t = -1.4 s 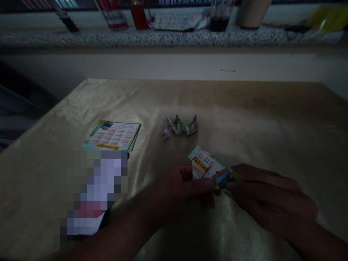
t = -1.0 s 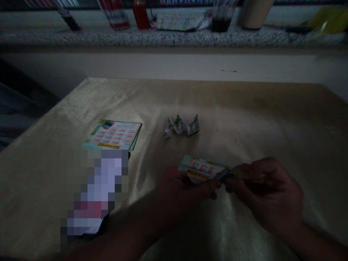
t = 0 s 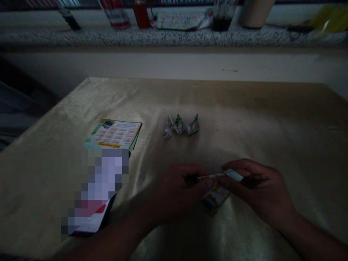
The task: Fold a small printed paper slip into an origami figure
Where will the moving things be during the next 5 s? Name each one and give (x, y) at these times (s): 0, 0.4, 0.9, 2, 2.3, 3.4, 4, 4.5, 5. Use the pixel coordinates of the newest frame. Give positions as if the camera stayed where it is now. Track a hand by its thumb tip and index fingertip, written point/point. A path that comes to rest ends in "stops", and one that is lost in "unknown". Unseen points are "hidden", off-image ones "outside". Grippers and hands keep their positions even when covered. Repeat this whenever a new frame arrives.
folded printed paper slip: (217, 190) (206, 194) (212, 198) (207, 178) (207, 178) (207, 171) (206, 171) (207, 169) (216, 186)
left hand: (217, 182)/(212, 190) (216, 180)/(211, 185) (214, 191)/(209, 196) (195, 194)/(196, 183) (197, 190)/(199, 185) (198, 177)/(196, 178) (198, 174)/(195, 173) (201, 180)/(202, 178) (212, 189)/(209, 194)
right hand: (220, 179)/(222, 171) (220, 185)/(216, 184) (219, 189)/(220, 203) (220, 182)/(217, 183) (218, 192)/(213, 185) (216, 176)/(214, 176) (216, 181)/(211, 179) (217, 177)/(209, 175) (223, 192)/(217, 192)

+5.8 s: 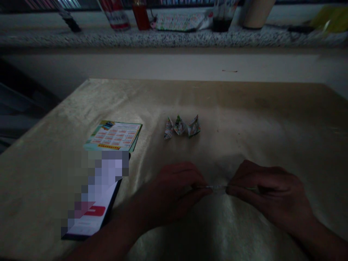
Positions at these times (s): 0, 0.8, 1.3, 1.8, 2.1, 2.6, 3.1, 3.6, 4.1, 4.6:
folded printed paper slip: (219, 188) (218, 183) (218, 194) (217, 194) (218, 191) (213, 207) (216, 199) (221, 200) (217, 199) (225, 174)
left hand: (207, 191)/(206, 194) (204, 180)/(196, 189) (210, 192)/(208, 196) (212, 193)/(212, 200) (214, 194)/(212, 203) (224, 198)/(223, 208) (221, 192)/(221, 202) (222, 200)/(220, 211) (219, 187)/(218, 201) (215, 184)/(215, 187)
right hand: (227, 190)/(231, 195) (234, 185)/(232, 191) (227, 194)/(226, 200) (222, 193)/(217, 198) (223, 189)/(224, 200) (226, 197)/(223, 207) (224, 193)/(222, 200) (227, 191)/(235, 203) (223, 188)/(223, 192) (227, 169)/(227, 165)

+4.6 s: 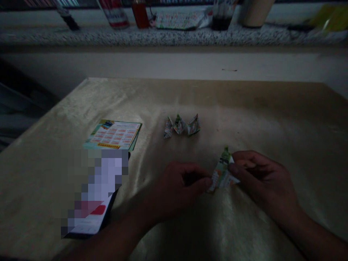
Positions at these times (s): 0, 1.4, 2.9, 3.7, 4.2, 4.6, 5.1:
folded printed paper slip: (224, 173) (237, 169) (215, 181) (227, 177) (231, 181) (234, 191) (235, 199)
left hand: (214, 182)/(214, 186) (216, 182)/(206, 185) (215, 176)/(217, 167) (216, 190)/(226, 174) (216, 187)/(222, 171) (227, 208)/(227, 180) (228, 207)/(226, 190)
right hand: (226, 167)/(227, 163) (218, 178)/(223, 172) (217, 175)/(212, 166) (224, 180)/(212, 161) (220, 183)/(221, 162) (223, 195)/(214, 160) (218, 193)/(218, 166)

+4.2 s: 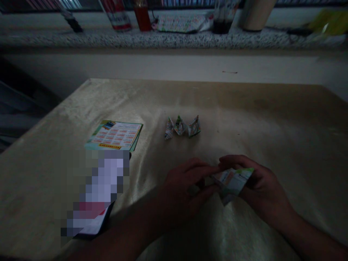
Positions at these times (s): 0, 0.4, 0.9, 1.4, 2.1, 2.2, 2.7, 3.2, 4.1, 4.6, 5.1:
folded printed paper slip: (231, 182) (234, 193) (235, 200) (233, 201) (222, 189) (219, 181) (219, 184) (217, 171) (219, 177) (215, 176) (216, 182)
left hand: (216, 188)/(222, 172) (227, 209)/(227, 181) (228, 208)/(227, 191) (226, 213)/(236, 176) (218, 206)/(217, 192) (214, 197)/(212, 189) (214, 198)/(215, 192) (210, 176)/(211, 177) (219, 179)/(217, 166) (214, 175)/(216, 177) (214, 183)/(218, 173)
right hand: (220, 184)/(222, 163) (224, 197)/(214, 161) (219, 194)/(219, 167) (215, 198)/(211, 170) (221, 187)/(218, 165) (226, 181)/(222, 167) (227, 190)/(223, 178) (222, 178)/(223, 178) (225, 180)/(226, 186) (222, 179)/(220, 178) (224, 184)/(221, 186)

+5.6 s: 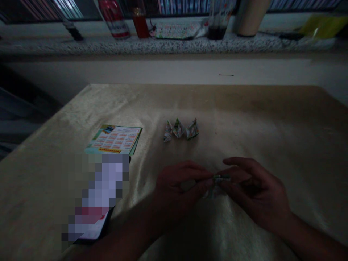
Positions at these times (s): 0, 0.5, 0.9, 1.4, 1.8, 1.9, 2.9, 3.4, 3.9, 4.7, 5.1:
folded printed paper slip: (216, 186) (214, 191) (218, 196) (217, 204) (216, 209) (216, 209) (215, 200) (217, 202) (220, 212) (214, 192) (215, 199)
left hand: (213, 183)/(218, 180) (212, 184)/(211, 186) (211, 188)/(215, 190) (215, 190)/(216, 192) (216, 195)/(216, 201) (215, 193)/(217, 198) (213, 194)/(214, 196) (215, 193)/(215, 195) (218, 196)/(218, 199) (215, 186)/(212, 188) (216, 188)/(216, 191)
right hand: (221, 183)/(220, 172) (216, 185)/(216, 187) (215, 186)/(210, 184) (215, 189)/(217, 197) (218, 196)/(217, 202) (218, 194)/(215, 199) (215, 192)/(212, 185) (216, 195)/(220, 198) (221, 200)/(221, 207) (218, 184)/(225, 191) (219, 188)/(222, 194)

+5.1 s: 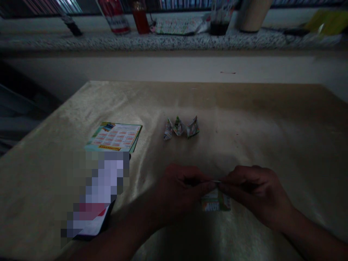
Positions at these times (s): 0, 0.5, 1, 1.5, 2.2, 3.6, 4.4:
folded printed paper slip: (215, 197) (215, 199) (214, 192) (214, 186) (215, 180) (208, 179) (208, 180)
left hand: (216, 186)/(216, 189) (216, 190)/(218, 190) (213, 179)/(214, 184) (211, 179)/(211, 187) (216, 183)/(217, 184) (202, 191)/(205, 183) (199, 174)/(197, 176)
right hand: (219, 186)/(222, 193) (218, 191)/(220, 197) (222, 183)/(224, 191) (221, 182)/(229, 191) (218, 182)/(230, 192) (217, 189)/(211, 181) (216, 175)/(214, 175)

